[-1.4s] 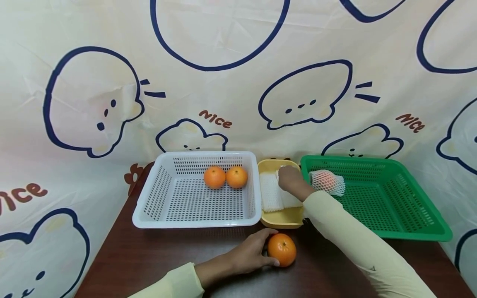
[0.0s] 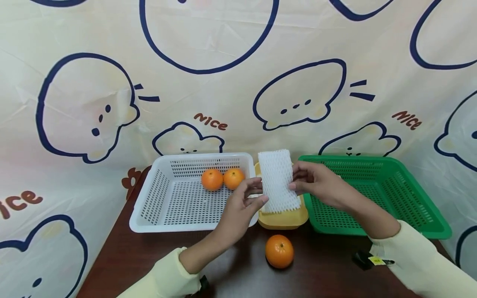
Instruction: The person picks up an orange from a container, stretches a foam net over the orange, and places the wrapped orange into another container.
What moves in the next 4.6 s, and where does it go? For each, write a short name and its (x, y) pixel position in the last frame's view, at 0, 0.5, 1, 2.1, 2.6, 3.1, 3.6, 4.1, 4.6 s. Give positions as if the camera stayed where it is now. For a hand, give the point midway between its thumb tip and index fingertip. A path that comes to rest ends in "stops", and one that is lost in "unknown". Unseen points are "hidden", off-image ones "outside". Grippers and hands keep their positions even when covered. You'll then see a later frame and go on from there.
white foam net sleeve: (279, 180) (274, 191) (275, 198) (280, 213) (280, 216) (284, 212) (277, 208) (279, 221) (286, 233)
left hand: (261, 188) (261, 192) (264, 195) (272, 203) (273, 207) (266, 201) (268, 212) (254, 194) (269, 221)
right hand: (283, 184) (279, 195) (279, 200) (281, 211) (278, 214) (275, 211) (277, 201) (283, 212) (295, 204)

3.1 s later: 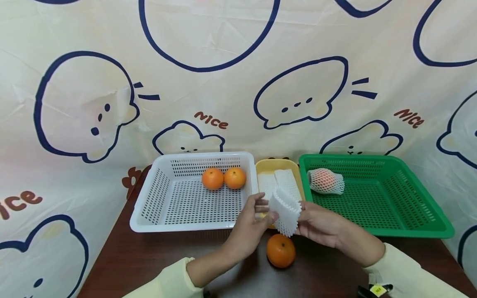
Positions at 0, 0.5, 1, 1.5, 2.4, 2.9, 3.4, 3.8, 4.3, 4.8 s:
white foam net sleeve: (285, 212) (278, 208) (281, 221) (287, 233) (283, 249) stops
left hand: (267, 200) (269, 212) (255, 194) (271, 221) (258, 232) (259, 234) (262, 235) (262, 234) (266, 236) (265, 232)
right hand: (276, 211) (278, 200) (284, 211) (297, 203) (287, 234) (288, 237) (288, 235) (289, 232) (291, 230) (289, 227)

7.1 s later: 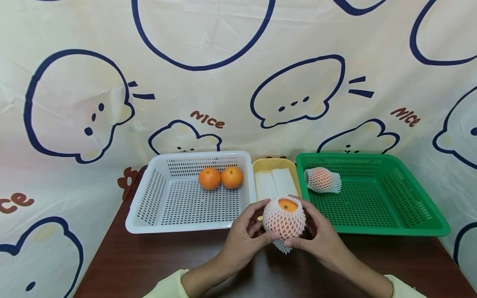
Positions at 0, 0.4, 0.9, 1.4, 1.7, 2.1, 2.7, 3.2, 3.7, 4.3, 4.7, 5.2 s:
orange: (285, 218) (286, 218) (305, 211) (353, 176) (363, 175) (361, 177) (360, 181) (359, 181) (366, 182) stops
white foam net sleeve: (285, 222) (285, 222) (305, 213) (352, 176) (361, 175) (360, 178) (360, 182) (359, 182) (367, 184) stops
left hand: (270, 215) (273, 217) (285, 216) (318, 228) (325, 231) (324, 230) (324, 229) (324, 229) (316, 226) (210, 214) (157, 223) (152, 227)
right hand: (282, 216) (281, 215) (298, 208) (346, 178) (356, 176) (357, 179) (356, 181) (356, 182) (346, 173) (259, 169) (227, 173) (222, 176)

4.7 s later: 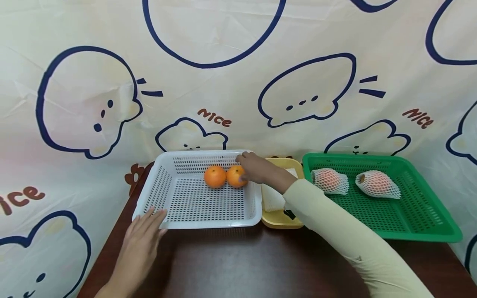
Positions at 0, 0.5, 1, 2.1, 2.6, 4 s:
orange: (237, 176) (235, 177) (234, 178) (238, 170) (248, 179) (287, 217)
left hand: (163, 220) (158, 224) (159, 224) (186, 201) (235, 178) (279, 212)
right hand: (233, 171) (228, 175) (228, 176) (232, 172) (240, 180) (284, 216)

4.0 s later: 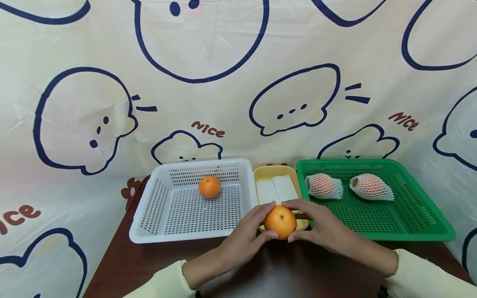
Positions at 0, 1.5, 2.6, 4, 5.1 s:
orange: (280, 222) (282, 263) stops
white foam net sleeve: (268, 194) (268, 194) (268, 194) (265, 202) (270, 185)
left hand: (273, 218) (277, 259) (276, 260) (276, 260) (275, 243)
right hand: (278, 221) (280, 262) (278, 255) (264, 191) (270, 176)

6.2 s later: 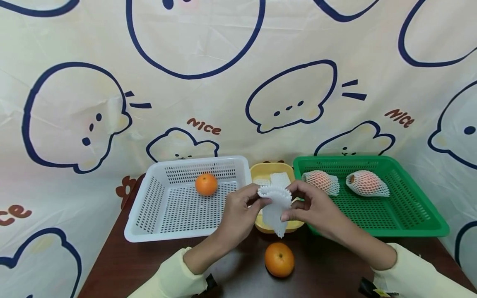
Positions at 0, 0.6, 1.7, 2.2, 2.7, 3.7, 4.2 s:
white foam net sleeve: (276, 209) (270, 201) (273, 201) (282, 210) (284, 225) (282, 256) (281, 259)
left hand: (269, 197) (265, 186) (267, 199) (274, 218) (259, 199) (261, 243) (261, 243)
right hand: (276, 204) (276, 206) (275, 205) (281, 197) (285, 222) (283, 241) (285, 244)

